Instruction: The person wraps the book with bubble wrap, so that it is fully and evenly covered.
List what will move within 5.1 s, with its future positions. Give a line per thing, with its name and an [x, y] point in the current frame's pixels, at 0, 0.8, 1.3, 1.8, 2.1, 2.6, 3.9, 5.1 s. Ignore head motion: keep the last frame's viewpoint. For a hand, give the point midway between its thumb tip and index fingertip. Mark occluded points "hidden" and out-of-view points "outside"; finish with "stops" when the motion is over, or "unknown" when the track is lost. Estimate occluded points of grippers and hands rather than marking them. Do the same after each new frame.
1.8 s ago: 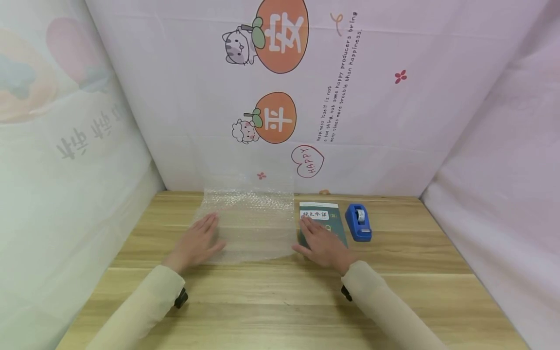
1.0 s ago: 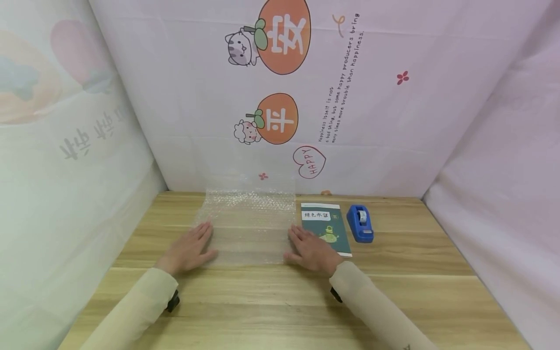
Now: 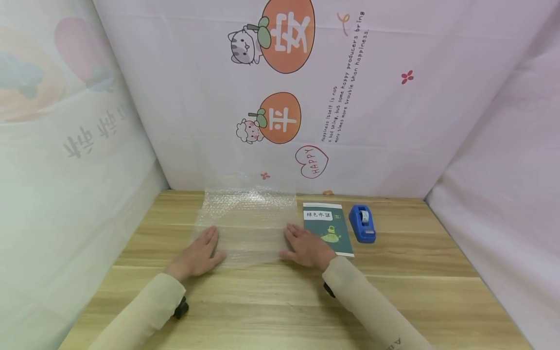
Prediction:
left hand: [226, 241] [232, 244] [226, 240] [229, 242] [230, 243] [233, 246] [238, 240] [257, 236]
right hand: [288, 241] [281, 246] [285, 248] [290, 252] [293, 252] [290, 251] [283, 248] [314, 233]

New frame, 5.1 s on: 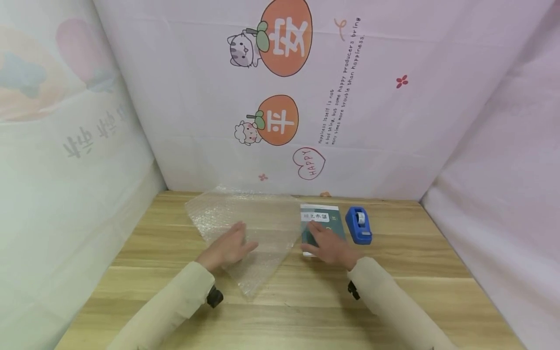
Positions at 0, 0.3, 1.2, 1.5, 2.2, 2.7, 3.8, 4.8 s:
left hand: [254, 237] [274, 230] [308, 237] [313, 240] stops
right hand: [311, 233] [328, 233] [352, 238] [351, 240] stops

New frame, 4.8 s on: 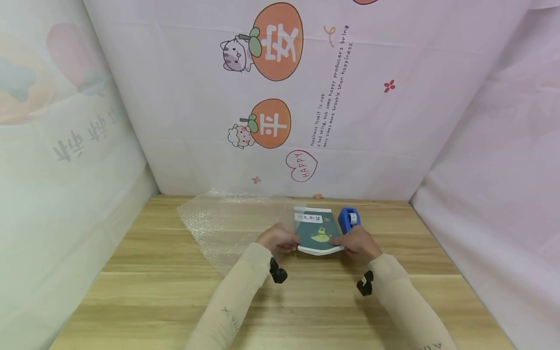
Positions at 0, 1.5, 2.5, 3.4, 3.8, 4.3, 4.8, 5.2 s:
green paperback book: [318, 229] [332, 215] [285, 204] [247, 216] [246, 219] stops
left hand: [304, 243] [317, 233] [274, 223] [235, 235] [234, 237] [233, 240] [231, 243] [230, 243]
right hand: [343, 243] [354, 229] [310, 217] [272, 228] [271, 231] [269, 235] stops

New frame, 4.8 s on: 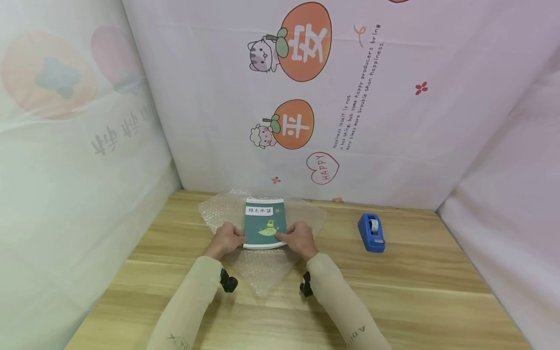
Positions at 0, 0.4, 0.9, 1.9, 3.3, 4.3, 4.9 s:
clear bubble wrap sheet: [262, 236] [262, 236] [262, 236] [262, 239] [280, 244] [296, 247] [296, 247]
green paperback book: [265, 224] [265, 223] [265, 223] [297, 232] stops
left hand: [248, 242] [247, 242] [249, 244] [248, 246] [266, 252] [281, 255] [280, 255]
right hand: [287, 238] [287, 240] [291, 236] [296, 246] [315, 258] [335, 260] [366, 242]

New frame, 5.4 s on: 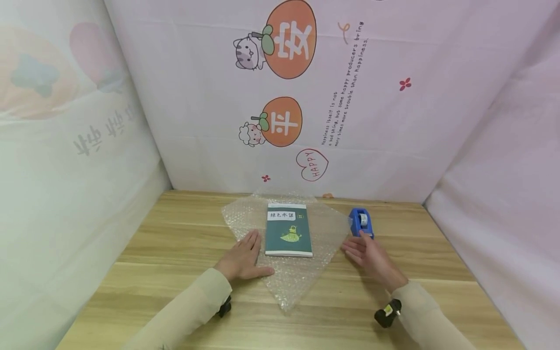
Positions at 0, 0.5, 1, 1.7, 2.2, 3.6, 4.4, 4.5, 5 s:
clear bubble wrap sheet: [286, 243] [286, 243] [287, 243] [284, 244] [278, 244] [274, 244] hidden hidden hidden
left hand: [272, 252] [272, 252] [274, 252] [275, 253] [275, 253] [274, 253] [266, 242] [262, 238] [237, 209]
right hand: [361, 235] [359, 236] [349, 233] [338, 227] [320, 225] [299, 256] unknown

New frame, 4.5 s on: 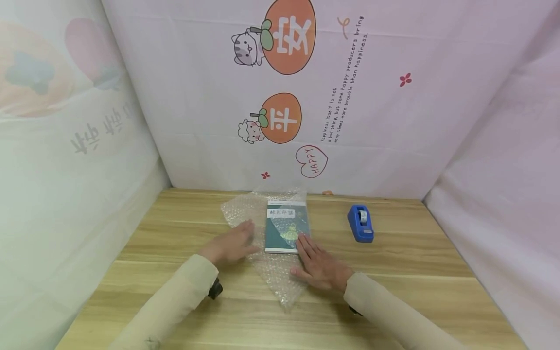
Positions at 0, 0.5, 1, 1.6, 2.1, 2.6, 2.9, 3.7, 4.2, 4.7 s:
clear bubble wrap sheet: hidden hidden [274, 241] [274, 242] [275, 241] [276, 241] [277, 241] [283, 242] stops
left hand: [261, 234] [237, 206] [221, 206] [228, 216] [238, 214] [241, 207] [246, 203] [273, 200] [285, 205] [287, 212]

